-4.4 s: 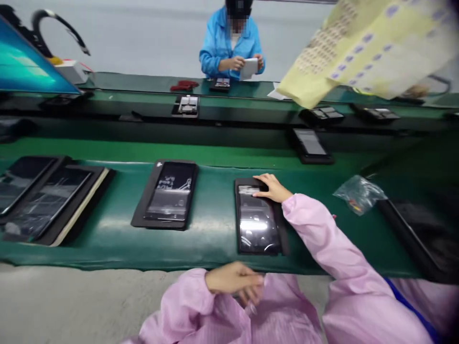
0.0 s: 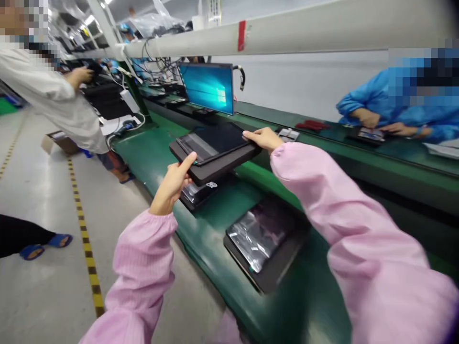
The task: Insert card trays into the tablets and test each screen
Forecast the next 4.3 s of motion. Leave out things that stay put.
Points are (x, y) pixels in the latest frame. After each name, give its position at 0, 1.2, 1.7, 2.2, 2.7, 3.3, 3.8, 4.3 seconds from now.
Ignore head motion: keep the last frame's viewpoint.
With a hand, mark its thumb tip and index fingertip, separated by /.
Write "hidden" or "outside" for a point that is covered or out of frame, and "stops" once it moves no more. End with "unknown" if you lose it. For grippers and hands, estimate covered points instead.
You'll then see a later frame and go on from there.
black tablet: (215, 141) (222, 191) stops
dark foam pad: (215, 161) (226, 201) stops
left hand: (196, 155)/(197, 164) (222, 269)/(213, 237) (425, 338)/(398, 305) outside/(413, 334) outside unknown
right hand: (243, 133)/(248, 143) (385, 315)/(345, 270) outside outside unknown

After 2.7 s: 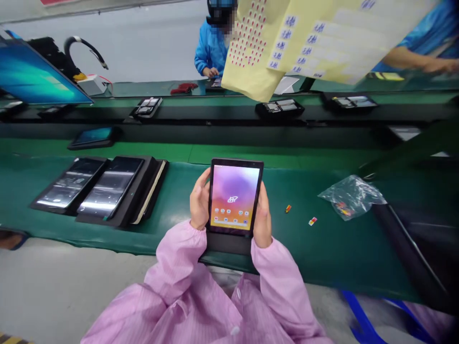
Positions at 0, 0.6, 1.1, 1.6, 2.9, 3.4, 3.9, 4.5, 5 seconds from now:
black tablet: (235, 198) (212, 203) (203, 217) (213, 211) (184, 202) (158, 200) (158, 199) (176, 197) (182, 204)
small orange card: (288, 208) (288, 208) (288, 208) (288, 208) hidden (219, 171) (219, 175) hidden hidden
left hand: (199, 185)/(210, 168) (239, 164)/(242, 166) (227, 151)/(232, 156) (217, 157)/(223, 164) (216, 153)/(222, 161) (211, 163)/(218, 169) (209, 165)/(216, 174) stops

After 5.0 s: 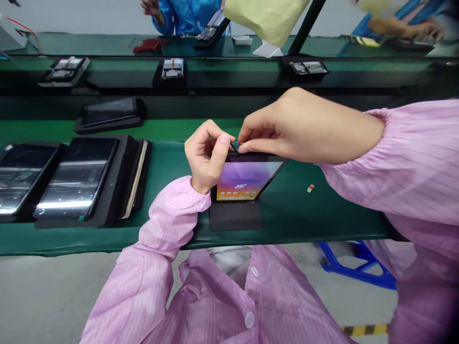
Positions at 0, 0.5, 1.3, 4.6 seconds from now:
black tablet: (22, 178) (22, 178) (22, 178) outside
dark foam pad: (25, 184) (25, 184) (25, 184) outside
left hand: (228, 132)/(229, 144) (226, 130)/(228, 143) (225, 132)/(227, 142) outside
right hand: (233, 157)/(252, 151) (235, 150)/(247, 151) (239, 147)/(244, 147) unknown

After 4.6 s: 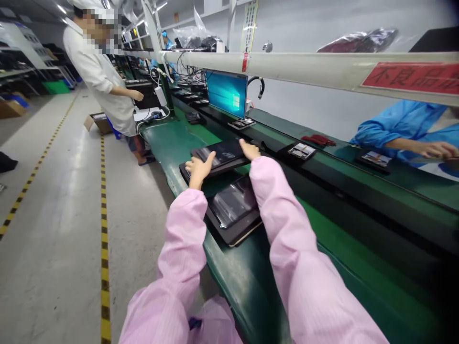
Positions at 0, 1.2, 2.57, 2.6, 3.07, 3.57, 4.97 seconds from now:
black tablet: (221, 155) (252, 223) outside outside outside outside outside
black tablet with screen film: (235, 202) hidden (264, 259) (263, 259) (259, 248) (234, 196) (244, 206)
dark foam pad: (221, 162) (257, 231) outside stops
left hand: (216, 153)/(197, 160) (218, 228)/(226, 216) (270, 277)/(248, 245) (269, 276)/(248, 246) (259, 254)/(242, 234) (245, 194)/(226, 181) (369, 324)/(385, 319)

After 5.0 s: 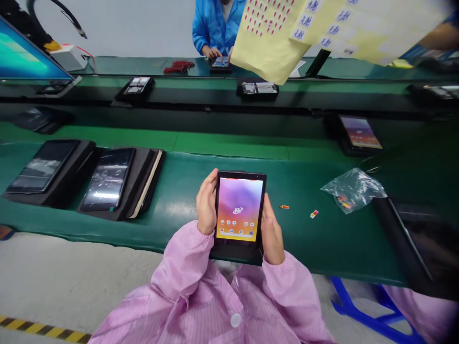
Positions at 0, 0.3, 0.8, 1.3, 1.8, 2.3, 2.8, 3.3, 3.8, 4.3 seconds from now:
black tablet: (239, 208) (243, 199) (248, 203) (246, 205) (249, 210) (250, 213) (247, 222) (245, 218) stops
white and red SIM card: (314, 214) (314, 214) (314, 214) (314, 214) (314, 214) (316, 213) (249, 204) (242, 206) (245, 208) (247, 201)
left hand: (208, 183)/(217, 173) (213, 175)/(223, 161) (261, 174)/(258, 175) (239, 163)/(235, 166) (230, 158)/(231, 158) (230, 163)/(232, 161) (216, 186)/(222, 184) (215, 186)/(227, 183) (217, 192)/(227, 184) (219, 197)/(227, 180)
right hand: (269, 218)/(267, 195) (277, 219)/(276, 190) (226, 213)/(237, 194) (224, 245)/(229, 223) (328, 216)/(326, 212) (318, 210)/(324, 212) (252, 206)/(252, 207) (244, 205)/(243, 211) (243, 210)/(248, 216) (244, 206)/(250, 209)

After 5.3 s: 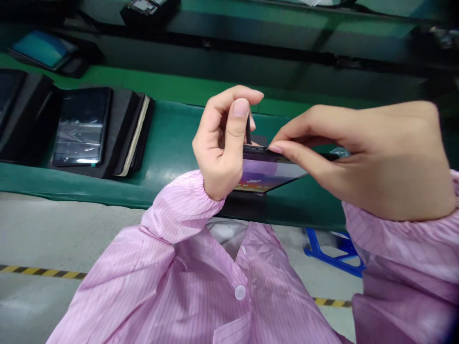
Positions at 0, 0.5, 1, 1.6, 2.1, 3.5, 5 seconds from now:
black tablet: (267, 170) (267, 168) (269, 165) (280, 144) (279, 142) (280, 161) (286, 154)
white and red SIM card: (267, 147) (270, 143) (296, 85) (257, 116) stops
left hand: (240, 105)/(257, 99) (248, 107)/(262, 98) (248, 98)/(263, 95) (230, 121)/(248, 108) (294, 132)/(305, 142) (271, 158)/(293, 148) (277, 152)/(296, 149)
right hand: (273, 145)/(275, 149) (274, 145)/(274, 145) (274, 147)/(276, 135) (292, 157)/(276, 142) (338, 121)/(290, 148) (290, 153)/(294, 145) (298, 150)/(297, 139)

